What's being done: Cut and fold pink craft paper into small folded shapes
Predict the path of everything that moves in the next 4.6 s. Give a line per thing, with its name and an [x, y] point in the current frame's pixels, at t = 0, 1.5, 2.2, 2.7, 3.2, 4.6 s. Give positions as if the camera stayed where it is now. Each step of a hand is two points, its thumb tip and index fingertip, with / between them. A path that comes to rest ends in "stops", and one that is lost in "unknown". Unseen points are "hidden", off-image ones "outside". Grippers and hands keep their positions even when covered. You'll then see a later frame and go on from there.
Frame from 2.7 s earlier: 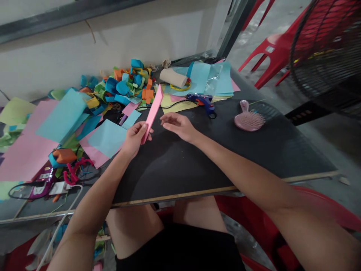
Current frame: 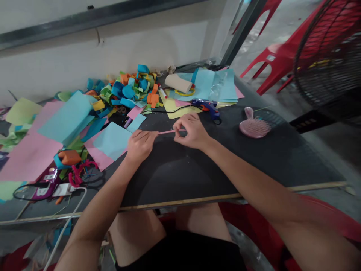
folded pink paper: [160, 133] [146, 135] [155, 141] [157, 135] [155, 131] [163, 141]
left hand: [154, 135]/[158, 134] [153, 134]/[156, 133] [158, 130]/[153, 129] [152, 128]/[153, 124] [150, 126]/[151, 124] [159, 143]/[166, 141]
right hand: [180, 132]/[180, 131] [180, 128]/[177, 126] [156, 149]/[160, 144] [159, 142]/[160, 139] [161, 131]/[163, 138] [171, 136]/[164, 131]

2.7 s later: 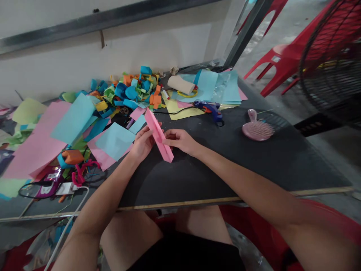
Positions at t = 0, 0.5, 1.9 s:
folded pink paper: [159, 135] [157, 132] [166, 141]
left hand: [155, 129]/[156, 125] [153, 127]/[154, 124] [161, 143]/[168, 141]
right hand: [161, 143]/[163, 140] [164, 132]/[165, 139] [173, 137]/[167, 132]

